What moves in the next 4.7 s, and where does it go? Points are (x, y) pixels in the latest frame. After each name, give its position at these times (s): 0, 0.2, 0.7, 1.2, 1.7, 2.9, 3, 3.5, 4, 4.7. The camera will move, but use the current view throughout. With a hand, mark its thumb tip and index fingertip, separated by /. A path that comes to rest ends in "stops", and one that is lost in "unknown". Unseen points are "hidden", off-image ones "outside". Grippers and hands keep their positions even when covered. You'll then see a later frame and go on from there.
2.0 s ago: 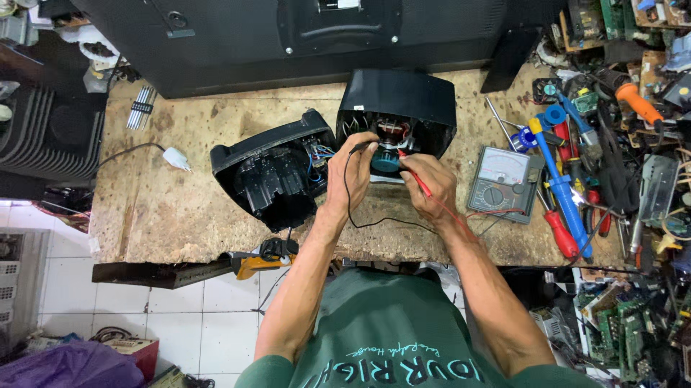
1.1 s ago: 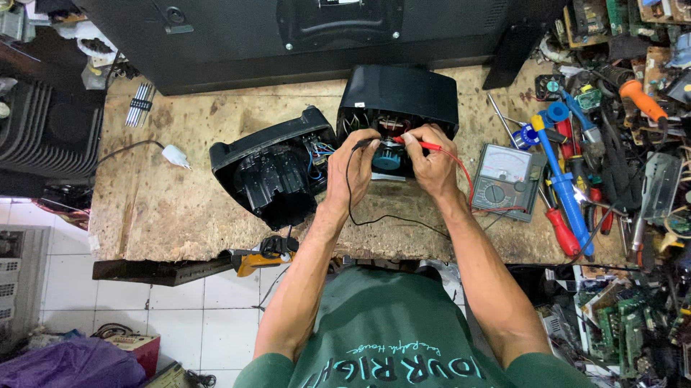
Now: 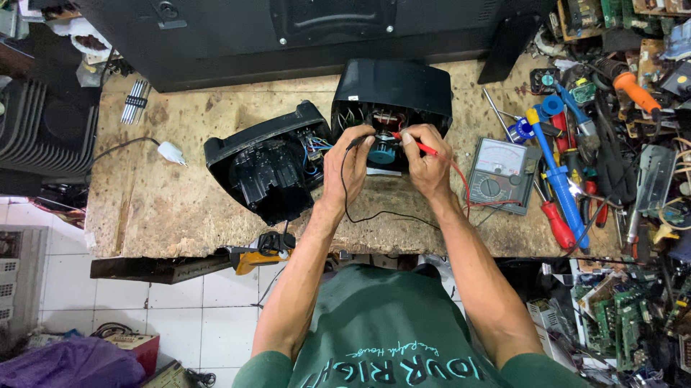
red multimeter probe: (419, 145) (430, 171) (408, 193) (406, 195) (402, 208) (379, 188) (377, 188) (383, 187) (374, 178) (371, 177)
black multimeter probe: (357, 141) (350, 173) (355, 194) (361, 200) (364, 209) (364, 210) (364, 210) (361, 186) stops
left hand: (370, 138)/(376, 131) (364, 159)/(367, 149) (356, 200)/(362, 193) (368, 207)/(366, 200) (368, 216)/(370, 208) (373, 215)/(373, 207) (373, 216)/(373, 206) (368, 181)/(371, 172) (363, 177)/(364, 166) (366, 176)/(363, 157)
right hand: (407, 133)/(403, 136) (416, 163)/(410, 154) (395, 200)/(399, 186) (395, 203)/(397, 187) (393, 217)/(393, 200) (369, 188)/(367, 179) (366, 188)/(364, 177) (374, 181)/(373, 170) (366, 174)/(365, 162) (365, 174)/(361, 165)

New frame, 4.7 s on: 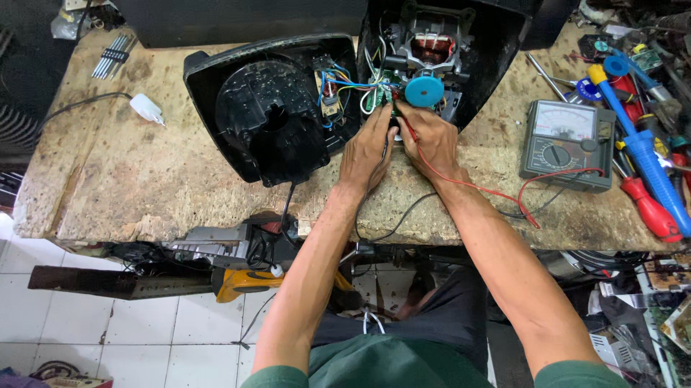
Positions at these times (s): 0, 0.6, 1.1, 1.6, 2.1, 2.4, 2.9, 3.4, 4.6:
red multimeter probe: (407, 123) (408, 122) (400, 113) (411, 121) (405, 138) (411, 154) (415, 154) stops
black multimeter probe: (387, 138) (387, 139) (388, 137) (388, 138) (380, 155) (377, 165) (379, 167) (378, 168) (383, 175)
left hand: (398, 127)/(394, 100) (398, 128)/(393, 100) (393, 130)/(390, 98) (395, 128)/(397, 102) (391, 166)/(397, 154) (386, 173)/(390, 163) (385, 177)/(389, 168) (384, 175)/(388, 165) (394, 180)/(395, 162)
right hand: (399, 119)/(394, 105) (400, 116)/(398, 101) (401, 116)/(395, 97) (401, 117)/(398, 102) (401, 153)/(394, 135) (406, 167)/(399, 151) (409, 162)/(403, 151) (417, 155)/(412, 144) (414, 165)/(410, 150)

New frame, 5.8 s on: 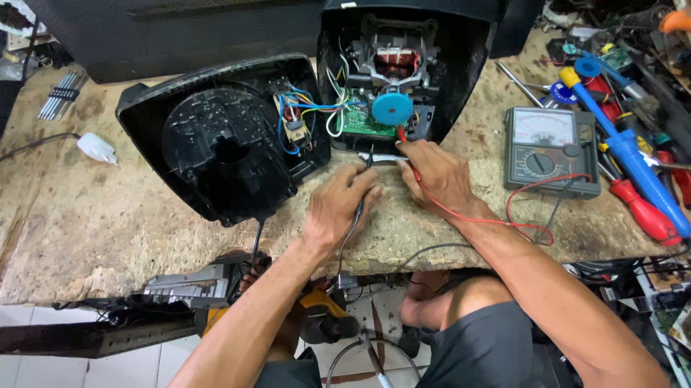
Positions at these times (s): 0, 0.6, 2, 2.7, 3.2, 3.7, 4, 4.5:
red multimeter probe: (409, 156) (421, 162) stops
black multimeter probe: (366, 175) (367, 169) (380, 167) stops
left hand: (378, 187)/(378, 175) (381, 172)/(382, 151) (389, 181)/(393, 158) (389, 181)/(393, 160) stops
right hand: (398, 162)/(398, 148) (409, 167)/(410, 158) (411, 156)/(411, 149) stops

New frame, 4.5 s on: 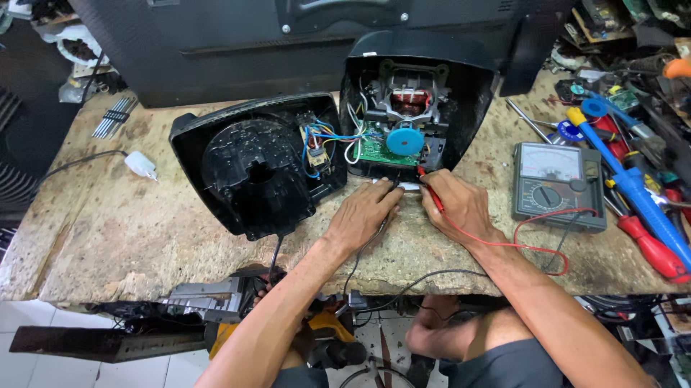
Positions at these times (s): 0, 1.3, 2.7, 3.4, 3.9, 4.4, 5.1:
red multimeter probe: (432, 191) (431, 194) (405, 182) (403, 182) (403, 184) (401, 185) (399, 205)
black multimeter probe: (390, 197) (380, 195) (373, 189) stops
left hand: (397, 207)/(402, 192) (386, 198)/(392, 181) (378, 194)/(383, 173) (371, 194)/(375, 174) (373, 195)/(377, 173) (373, 197)/(377, 176) (372, 197)/(382, 175)
right hand: (423, 190)/(423, 183) (424, 193)/(422, 187) (394, 176)/(392, 167) (397, 181)/(392, 172) (395, 183)/(393, 173) (394, 186)/(390, 175) (385, 203)/(380, 195)

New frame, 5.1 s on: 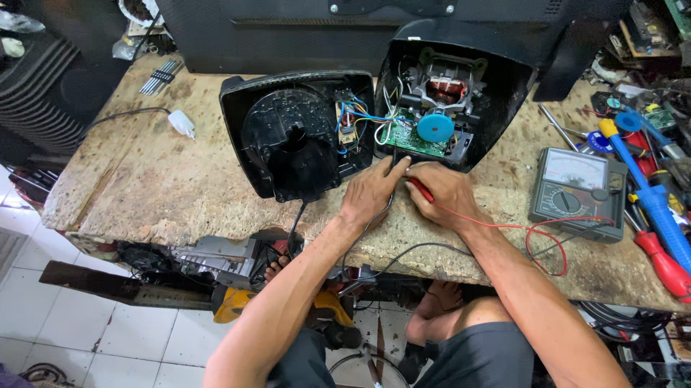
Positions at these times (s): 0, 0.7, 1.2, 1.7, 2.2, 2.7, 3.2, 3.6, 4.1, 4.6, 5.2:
left hand: (394, 179)/(407, 159) (390, 179)/(405, 167) (390, 181)/(405, 169) (396, 181)/(401, 168) (387, 183)/(399, 169) (385, 182)/(399, 168) (393, 184)/(407, 171) stops
right hand: (407, 184)/(403, 175) (410, 184)/(407, 177) (407, 191)/(403, 179) (412, 181)/(408, 175) (410, 182)/(407, 176) (413, 182)/(412, 181) (406, 190)/(405, 182) (409, 189)/(407, 180) (480, 149)/(477, 144) (545, 78)/(572, 77) (569, 65)/(592, 67)

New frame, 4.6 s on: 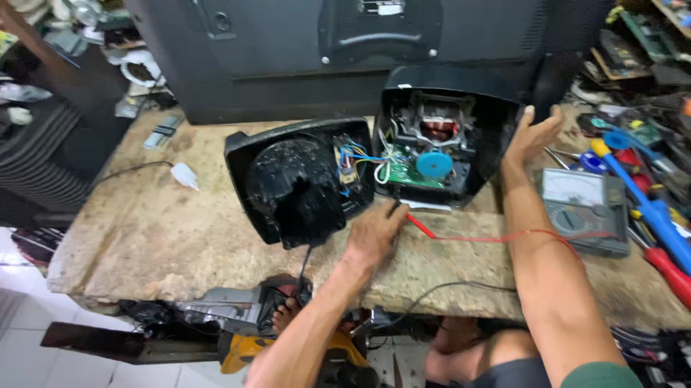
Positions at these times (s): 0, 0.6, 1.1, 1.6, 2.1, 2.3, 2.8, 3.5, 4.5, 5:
red multimeter probe: (421, 225) (421, 225) (421, 225) (421, 225) (433, 222) (434, 226) (447, 226) (449, 243) (424, 247) (429, 247)
black multimeter probe: (392, 210) (400, 210) (396, 212) (403, 212) (400, 209) (400, 209) (403, 217) (432, 234) (426, 260) (427, 261)
left hand: (401, 219)/(407, 209) (395, 226)/(410, 209) (393, 227)/(407, 209) (396, 228)/(411, 213) (402, 220)/(412, 215) (404, 220)/(413, 213) (402, 221)/(405, 212) (412, 252)/(412, 228) unknown
right hand: (532, 106)/(558, 103) (555, 93)/(577, 93) (573, 78)/(590, 76) (559, 189)/(554, 161) (453, 220)/(466, 200) (419, 238)/(418, 202) (436, 231)/(433, 223) (430, 250)/(428, 237) (414, 265)/(413, 252) (416, 263)/(414, 250)

